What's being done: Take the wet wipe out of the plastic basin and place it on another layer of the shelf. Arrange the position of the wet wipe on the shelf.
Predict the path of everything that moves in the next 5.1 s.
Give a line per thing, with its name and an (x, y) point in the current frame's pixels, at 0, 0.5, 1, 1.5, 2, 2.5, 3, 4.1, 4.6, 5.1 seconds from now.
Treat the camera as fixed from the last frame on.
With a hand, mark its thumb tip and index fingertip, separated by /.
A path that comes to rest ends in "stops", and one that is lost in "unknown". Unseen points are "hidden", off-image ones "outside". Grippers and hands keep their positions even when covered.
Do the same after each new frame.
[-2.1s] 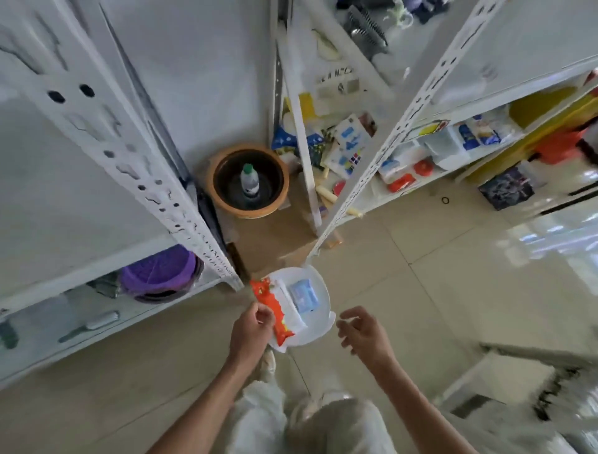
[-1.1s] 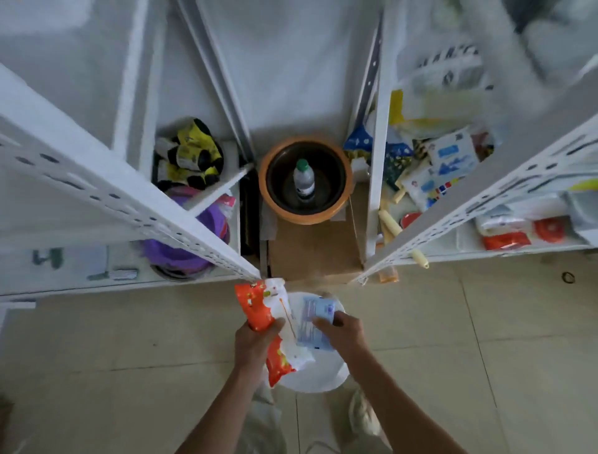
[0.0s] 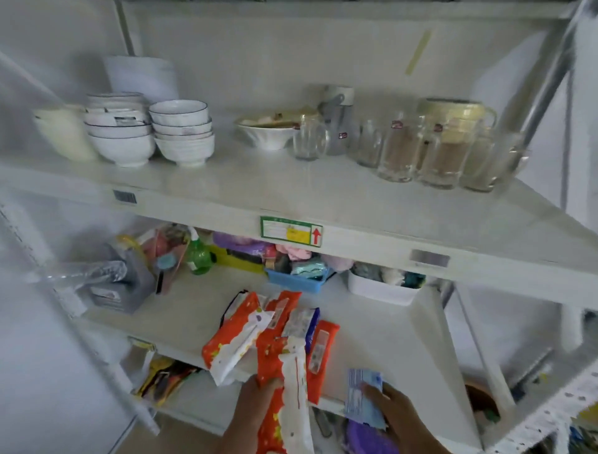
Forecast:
orange and white wet wipe pack: (283, 398) (261, 318) stops
small light blue wipe packet: (365, 398) (295, 325) (299, 320) stops
orange and white wet wipe pack: (234, 340) (234, 340) (234, 340) (234, 340) (234, 340) (228, 351) (216, 340) (379, 340) (418, 367) (419, 373)
orange and white wet wipe pack: (320, 358) (320, 358) (320, 358) (320, 358) (320, 358) (320, 358) (313, 359) (435, 378) (422, 416) (419, 425)
left hand: (292, 373)/(278, 372) (258, 302)/(254, 301) (245, 304)/(240, 297) (218, 367)/(212, 362) (209, 394)/(208, 386) (236, 342)/(217, 343) (222, 330)/(209, 336) (381, 322)/(370, 327) (416, 353)/(409, 364) (424, 358)/(405, 356)
right hand: (357, 389)/(357, 388) (305, 316)/(304, 314) (312, 353)/(308, 350) (303, 417)/(297, 419) (328, 423)/(324, 427) (313, 364)/(318, 369) (316, 340)/(324, 361) (442, 366)/(442, 381) (439, 375)/(443, 390) (430, 376)/(444, 379)

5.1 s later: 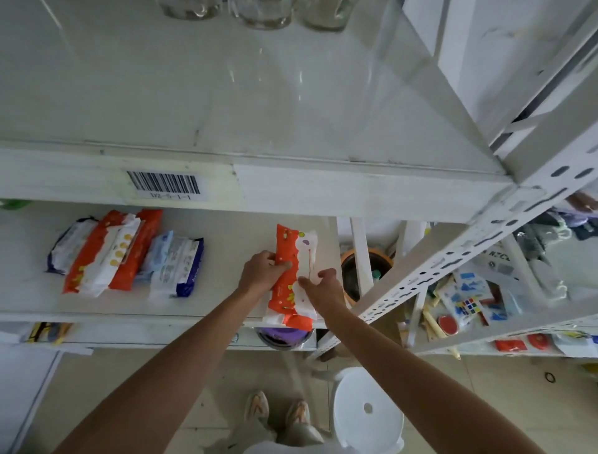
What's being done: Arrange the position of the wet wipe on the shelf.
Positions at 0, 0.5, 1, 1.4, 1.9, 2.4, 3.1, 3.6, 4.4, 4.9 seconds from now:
orange and white wet wipe pack: (103, 253) (103, 253) (102, 252) (105, 256) (43, 247) (92, 243) (294, 263) (297, 270) (292, 266) (292, 266)
orange and white wet wipe pack: (136, 249) (136, 249) (136, 249) (139, 253) (129, 252) (159, 253) (317, 286) (303, 299) hidden hidden
left hand: (294, 261)/(281, 260) (154, 236)/(155, 240) (97, 249)/(78, 231) (103, 249)/(96, 239) (40, 239)/(27, 241) (85, 232)/(89, 232) (299, 248)/(288, 252) (300, 252)/(282, 251) (148, 235)/(137, 239) (58, 239)/(50, 257)
right hand: (301, 276)/(317, 274) (212, 273)/(227, 258) (157, 253)/(181, 247) (121, 248)/(122, 257) (104, 253)/(127, 253) (136, 255)/(153, 267) (323, 274)/(325, 282) (323, 254)/(320, 269) (200, 247)/(213, 240) (162, 264)/(177, 271)

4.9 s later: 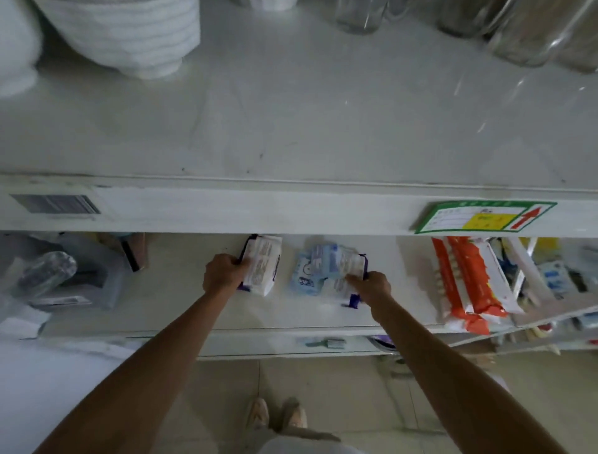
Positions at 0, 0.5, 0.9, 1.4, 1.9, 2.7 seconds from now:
white and purple wipe pack: (347, 278) (394, 271) (402, 273) (391, 284) stops
white and purple wipe pack: (261, 264) (292, 256) (381, 258) (403, 268) (419, 257) (407, 269)
left hand: (253, 258)/(241, 275) (286, 241)/(280, 251) (379, 254)/(375, 266) (400, 268)/(399, 275) (326, 264)/(315, 265) (295, 275)/(287, 285)
right hand: (347, 278)/(355, 283) (404, 271)/(403, 275) (431, 261)/(423, 269) (426, 281)/(431, 276) (415, 272)/(412, 253) (330, 265)/(330, 269)

